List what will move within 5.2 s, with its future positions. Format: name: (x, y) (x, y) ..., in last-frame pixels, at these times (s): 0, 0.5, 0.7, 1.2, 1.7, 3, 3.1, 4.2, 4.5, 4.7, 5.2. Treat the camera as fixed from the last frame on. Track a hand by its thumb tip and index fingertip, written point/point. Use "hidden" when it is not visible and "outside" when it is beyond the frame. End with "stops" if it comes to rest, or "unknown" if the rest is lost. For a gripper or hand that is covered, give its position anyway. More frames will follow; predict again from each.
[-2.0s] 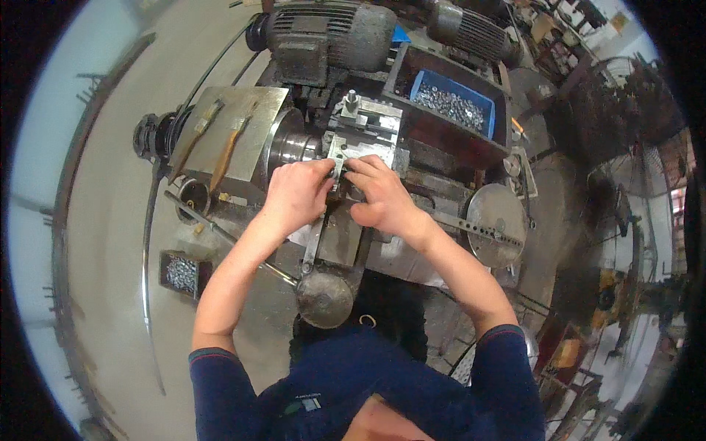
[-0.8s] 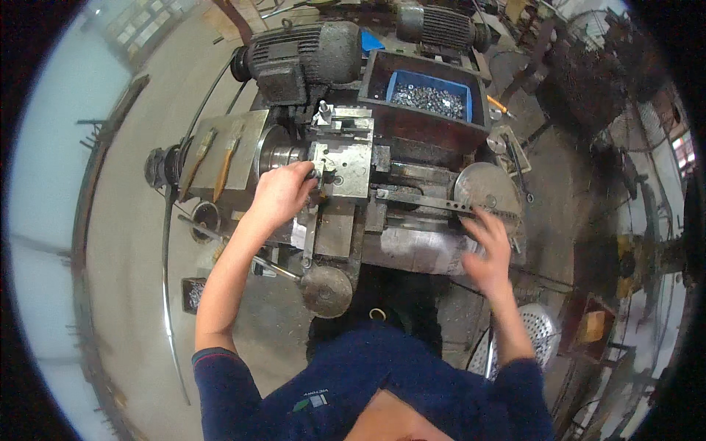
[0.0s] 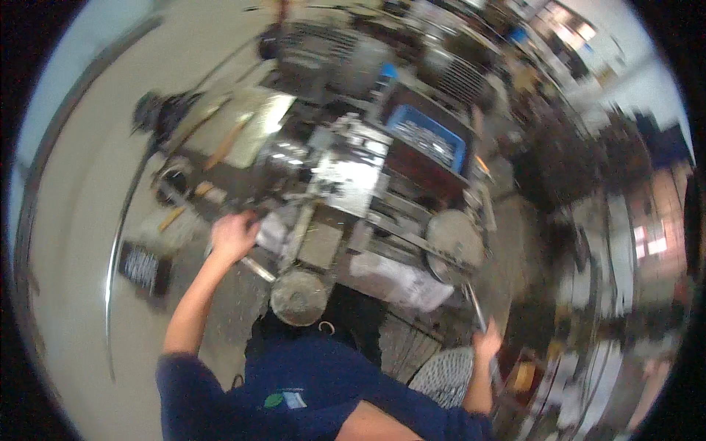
long steel ring wrench: (486, 218) (484, 211) (482, 216) (523, 234) (391, 183) (332, 252) (376, 250) (386, 173) (382, 172) (383, 173) (393, 166)
steel lever on large disc: (481, 322) (509, 327) stops
left hand: (258, 224)/(252, 219) (250, 230)/(246, 224) (255, 230)/(251, 227) (256, 228)/(254, 228) (259, 229)/(256, 228) (265, 225)/(262, 224) (260, 223)/(257, 222) (257, 223)/(253, 222) (257, 221)/(254, 222) (256, 218)/(253, 220) (254, 200)/(252, 199)
right hand: (478, 333)/(492, 317) (478, 240)/(479, 238) (474, 238)/(477, 239) (502, 254)/(496, 245) (439, 222)/(441, 215) (348, 299)/(330, 290) (373, 308)/(351, 297) (441, 200)/(445, 189) (434, 193)/(435, 184) (436, 187)/(441, 179) (435, 195)/(440, 187)

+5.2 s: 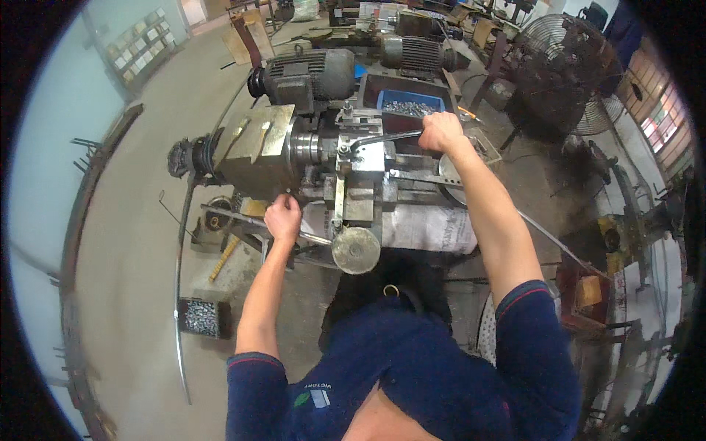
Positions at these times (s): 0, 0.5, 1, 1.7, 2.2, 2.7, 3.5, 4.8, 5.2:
long steel ring wrench: (392, 137) (402, 155) (398, 163) (408, 170) (395, 163) (403, 149) (394, 141) (375, 151) (496, 157)
left hand: (292, 198)/(290, 200) (289, 197)/(287, 197) (291, 204)/(287, 203) (291, 208)/(289, 208) (291, 214)/(287, 212) (292, 214)/(288, 211) (288, 214)/(285, 213) (275, 219)/(273, 217) (277, 219)/(274, 219)
right hand: (429, 138)/(432, 133) (436, 166)/(438, 163) (442, 193)/(437, 175) (456, 276)/(449, 266) (432, 181)/(439, 173) (436, 160)/(443, 152) (427, 138)/(430, 132) (422, 144)/(427, 142) (496, 169)/(503, 171)

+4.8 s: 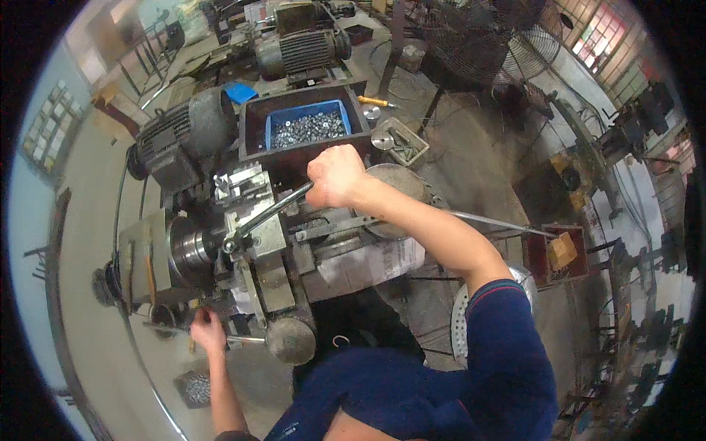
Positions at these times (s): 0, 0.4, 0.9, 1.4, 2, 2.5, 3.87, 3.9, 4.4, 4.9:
long steel ring wrench: (274, 209) (424, 150) (409, 153) stops
steel lever on large disc: (502, 224) (502, 224) (502, 224) (493, 225) (467, 215) (484, 251) (432, 292) (432, 292) (452, 279) (464, 314)
steel lathe tool slide block: (256, 229) (256, 229) (256, 229) (256, 229) (256, 229) (256, 226) (256, 231) (257, 231) (248, 235) (240, 241)
left hand: (209, 311)/(207, 308) (210, 309)/(208, 309) (212, 313)/(209, 314) (215, 308)/(212, 307) (215, 349)/(212, 343) (239, 343)/(232, 337) (185, 325)/(185, 325) (185, 325)/(185, 325) (184, 323)/(182, 322) (204, 332)/(202, 332)
right hand: (323, 188)/(329, 180) (427, 169)/(436, 166) (424, 171)/(429, 166) (480, 226)/(479, 212) (483, 226)/(494, 221) (485, 239)/(495, 230) (466, 310)/(467, 313) (466, 310)/(467, 313) (481, 289)/(487, 287) (451, 263)/(456, 239)

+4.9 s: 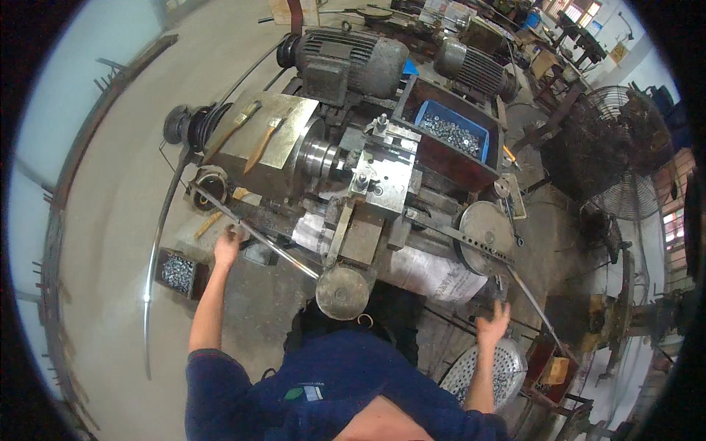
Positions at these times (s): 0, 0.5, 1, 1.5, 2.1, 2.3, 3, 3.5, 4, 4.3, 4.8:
long curved steel lever: (156, 243) (156, 243) (156, 243) (159, 249) (144, 244) (166, 250) (185, 248) stops
left hand: (241, 230)/(237, 228) (269, 246)/(260, 247) (207, 234)/(205, 223) (158, 261)/(155, 260) (143, 254)/(142, 248) (166, 269)/(162, 265) (214, 253)/(204, 237) (347, 244)/(355, 219) (351, 260)/(357, 238) (353, 259)/(362, 244) (357, 261)/(368, 247)
right hand: (483, 319)/(499, 303) (459, 326)/(462, 317) (445, 216)/(436, 195) (359, 171)/(357, 161) (344, 176)/(344, 168) (342, 177)/(343, 171) (349, 226)/(349, 215) (362, 278)/(360, 259) (366, 298)/(356, 277) (372, 300)/(355, 278) (376, 301)/(360, 278)

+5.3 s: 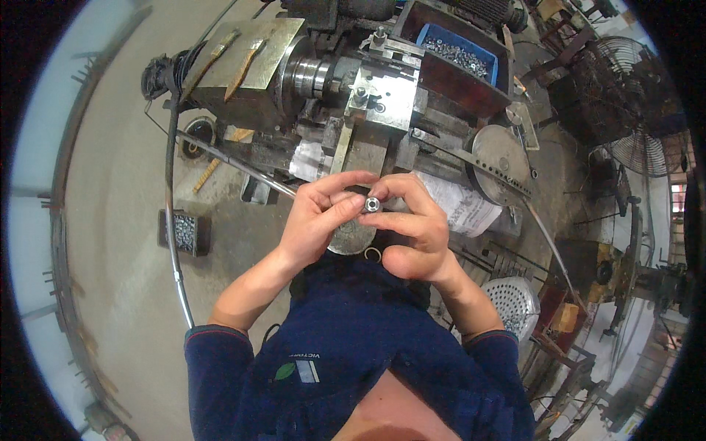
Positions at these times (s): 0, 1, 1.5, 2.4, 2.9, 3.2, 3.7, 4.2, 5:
small steel hex nut: (373, 204) (374, 200) (376, 202) (377, 203) (380, 204) (379, 200) (370, 190) hidden hidden
right hand: (385, 251)/(368, 216) (387, 249)/(370, 215) (390, 248)/(374, 215) (396, 252)/(377, 217) (396, 253)/(377, 218) (394, 247)/(377, 211) (383, 232)/(375, 204) (364, 214)/(349, 193) (346, 101)/(344, 96)

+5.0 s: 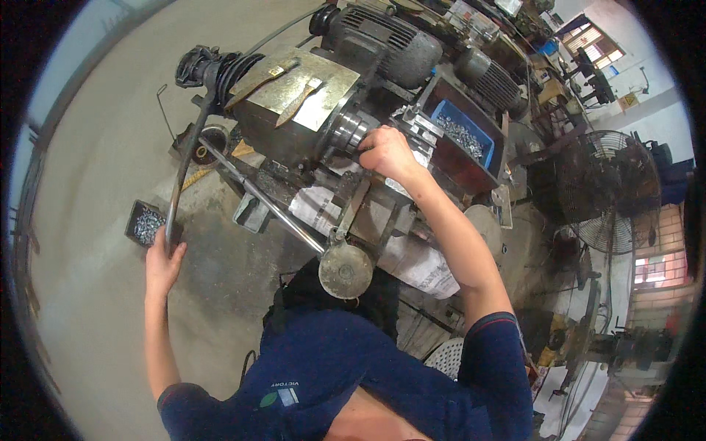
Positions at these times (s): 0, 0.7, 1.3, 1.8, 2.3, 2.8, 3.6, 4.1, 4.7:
steel lever on large disc: (516, 313) (516, 313) (516, 313) (509, 316) (468, 339) (452, 350) (465, 336) (466, 329) (459, 330)
straight steel lever on small disc: (261, 196) (261, 196) (261, 196) (261, 196) (253, 211) (251, 213) (246, 212) (245, 197) (245, 197)
long curved steel lever: (173, 207) (173, 214) (125, 180) (133, 189) stops
steel lathe tool slide block: (410, 161) (410, 161) (410, 161) (410, 161) (403, 163) (391, 169) (400, 163) (383, 168) (390, 165)
left hand: (180, 246)/(166, 226) (166, 273)/(159, 258) (106, 222)/(102, 212) (205, 192)/(198, 186) (248, 189)/(235, 183) (246, 189)/(236, 184) (245, 186)/(234, 183) (240, 231)/(231, 224) (211, 170)/(217, 171)
right hand: (366, 159)/(364, 153) (365, 155)/(369, 152) (392, 172)/(393, 158) (500, 323)/(512, 311) (457, 358)/(459, 355) (434, 374)/(433, 372) (454, 356)/(457, 357) (456, 346)/(457, 346) (445, 355)/(444, 358)

